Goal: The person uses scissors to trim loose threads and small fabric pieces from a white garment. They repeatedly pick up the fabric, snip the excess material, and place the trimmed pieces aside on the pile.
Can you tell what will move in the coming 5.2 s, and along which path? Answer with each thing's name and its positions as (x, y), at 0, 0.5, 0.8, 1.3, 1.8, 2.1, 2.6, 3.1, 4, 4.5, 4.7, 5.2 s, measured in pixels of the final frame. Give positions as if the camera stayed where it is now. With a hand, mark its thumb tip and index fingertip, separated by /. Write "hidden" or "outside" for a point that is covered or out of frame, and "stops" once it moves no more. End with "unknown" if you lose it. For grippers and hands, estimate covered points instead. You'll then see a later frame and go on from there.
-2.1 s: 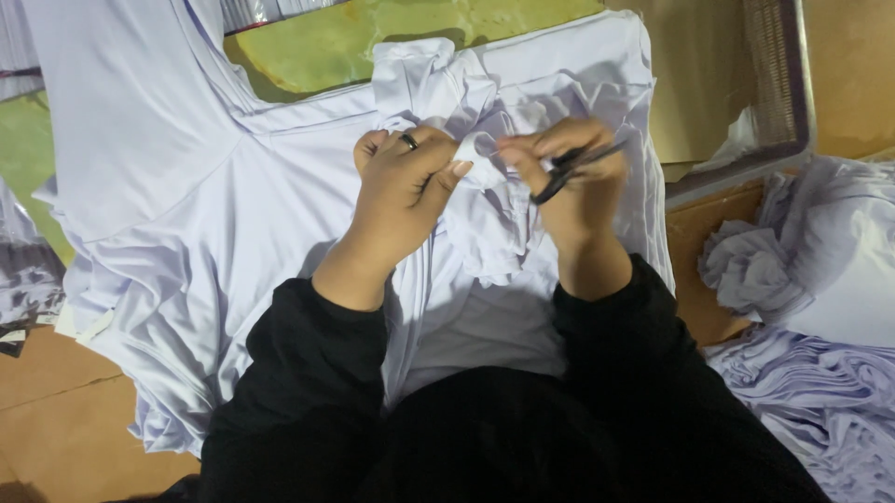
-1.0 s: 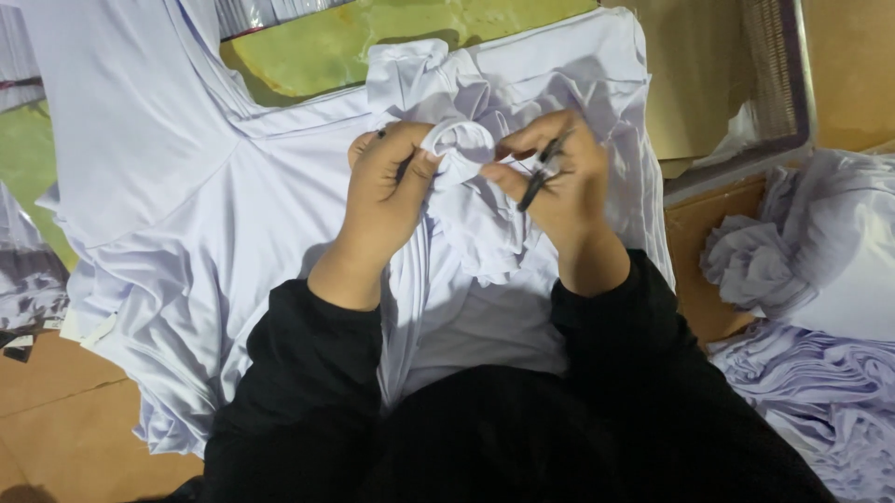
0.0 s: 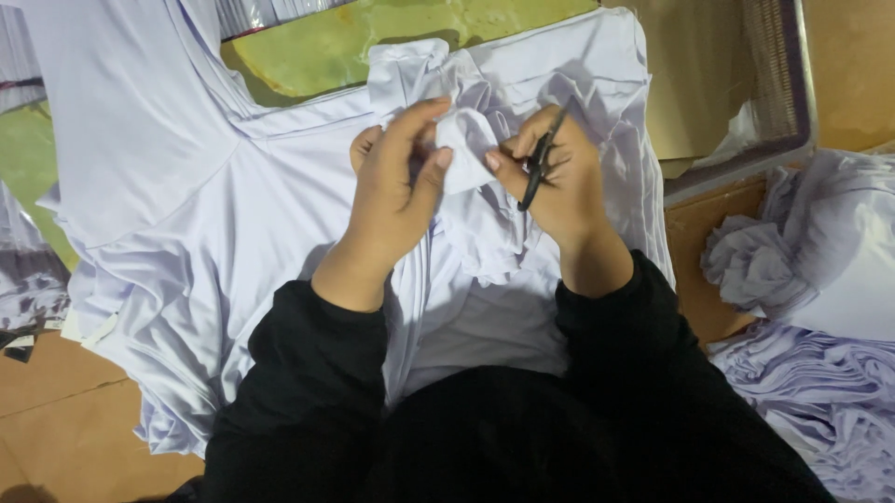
black-handled scissors: (541, 155) (585, 160) (524, 180) (533, 173) (553, 152) (567, 155) (480, 178) (483, 171) (528, 161) (539, 138) (654, 128) (598, 138)
white garment with cuffed sleeves: (464, 170) (473, 171) (457, 183) (455, 187) (465, 186) (466, 184) (432, 178) (442, 184) (434, 187) (465, 198) (474, 195) (474, 191)
left hand: (445, 151)/(450, 116) (451, 155)/(443, 154) (451, 160)/(430, 166) (459, 166)/(464, 169) (454, 174)/(457, 178) (473, 172)/(468, 170) (411, 137)/(420, 155) (439, 155)/(438, 168) (404, 147)/(410, 165) (447, 172)/(432, 219) (459, 178)/(443, 226) (466, 182)/(444, 209)
right hand: (488, 153)/(519, 146) (509, 152)/(548, 156) (468, 182)/(488, 174) (469, 174)/(505, 156) (483, 153)/(514, 151) (495, 147)/(527, 146) (461, 198)/(490, 180) (466, 192)/(489, 178) (557, 180)/(480, 157) (527, 152)/(487, 114) (658, 117)/(644, 88) (585, 155)/(532, 126)

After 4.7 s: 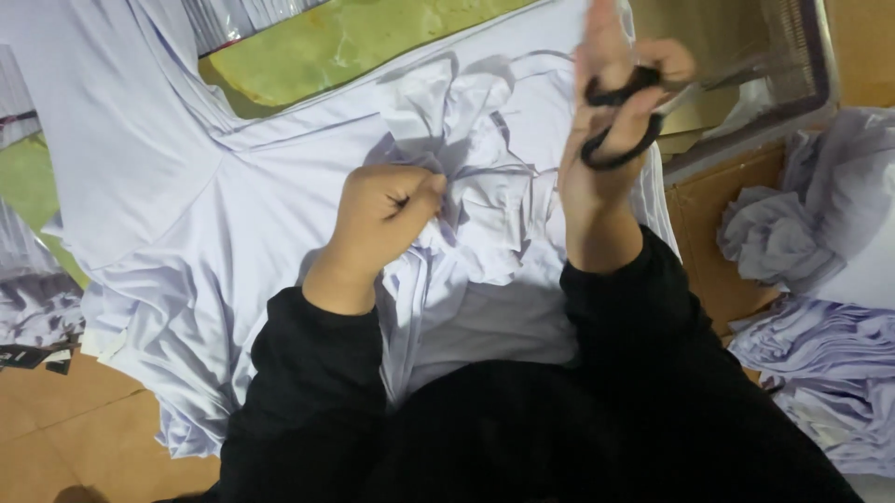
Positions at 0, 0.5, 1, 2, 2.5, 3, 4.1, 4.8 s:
black-handled scissors: (632, 109) (574, 125) (561, 114) (539, 134) (613, 110) (500, 141) (580, 118) (562, 128)
white garment with cuffed sleeves: (454, 193) (455, 189) (445, 175) (429, 173) (415, 173) (428, 172) (458, 161) (460, 165)
left hand: (438, 177)/(427, 226) (447, 180)/(427, 210) (428, 159)/(366, 82) (403, 159)/(428, 146) (383, 141)/(400, 152) (404, 167)/(384, 141) (444, 162)/(446, 167) (428, 161)/(433, 149)
right hand: (634, 97)/(619, 67) (561, 144)/(506, 118) (538, 94)/(552, 75) (472, 159)/(503, 118) (569, 83)/(592, 97) (474, 147)/(503, 128) (527, 110)/(555, 98) (494, 135)/(520, 129)

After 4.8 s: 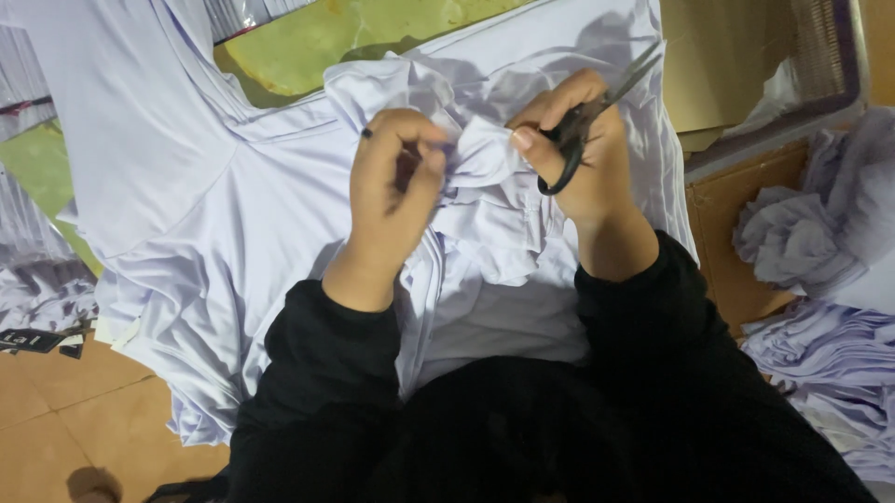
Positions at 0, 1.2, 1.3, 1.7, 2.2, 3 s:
black-handled scissors: (585, 123) (546, 174) (547, 170) (539, 129) (540, 138) (552, 133)
white garment with cuffed sleeves: (478, 159) (470, 171) (467, 174) (467, 180) (471, 169) (448, 166)
left hand: (446, 155)/(451, 143) (447, 156)/(448, 136) (446, 152)/(444, 139) (451, 162)/(460, 158) (468, 158)/(466, 164) (427, 137)/(419, 162)
right hand: (513, 129)/(540, 124) (485, 162)/(503, 150) (484, 170)/(507, 151) (476, 168)/(498, 135) (473, 158)/(505, 133) (509, 127)/(529, 124)

